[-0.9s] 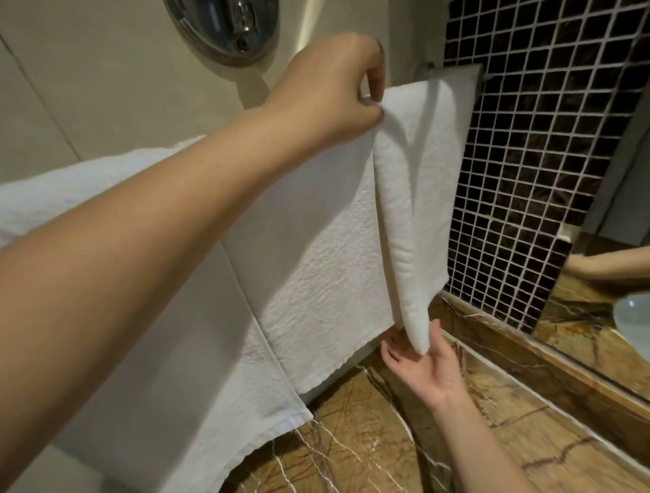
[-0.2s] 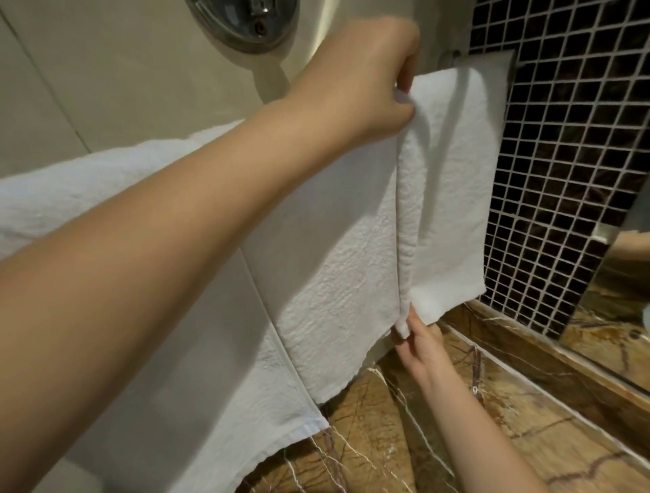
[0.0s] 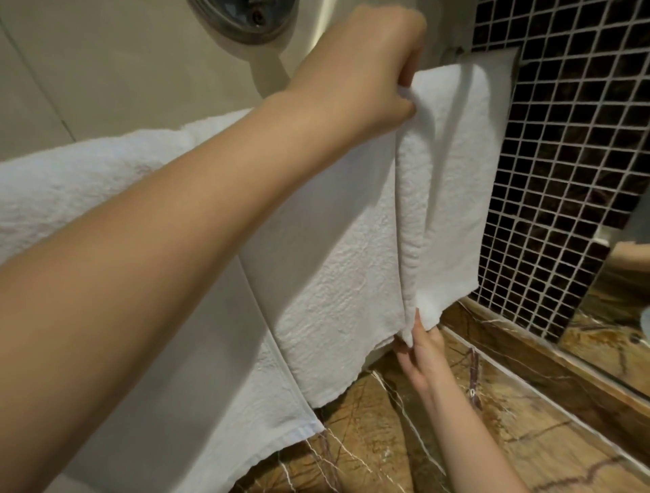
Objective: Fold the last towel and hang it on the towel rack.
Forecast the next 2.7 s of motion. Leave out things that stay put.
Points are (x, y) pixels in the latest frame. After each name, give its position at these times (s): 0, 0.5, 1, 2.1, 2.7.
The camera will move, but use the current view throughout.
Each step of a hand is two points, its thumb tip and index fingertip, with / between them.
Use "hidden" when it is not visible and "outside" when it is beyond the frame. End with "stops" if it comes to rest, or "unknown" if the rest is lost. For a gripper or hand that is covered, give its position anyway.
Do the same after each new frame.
white folded towel: (452, 188) (456, 189) (453, 195) (488, 124) (488, 124)
left hand: (398, 87)/(404, 79) (402, 84)/(406, 72) (406, 91)/(403, 79) (227, 143)/(228, 145) outside
right hand: (405, 310)/(399, 304) (408, 317)/(402, 314) (398, 332)/(400, 323) (346, 142)/(317, 74) (171, 223)/(147, 109)

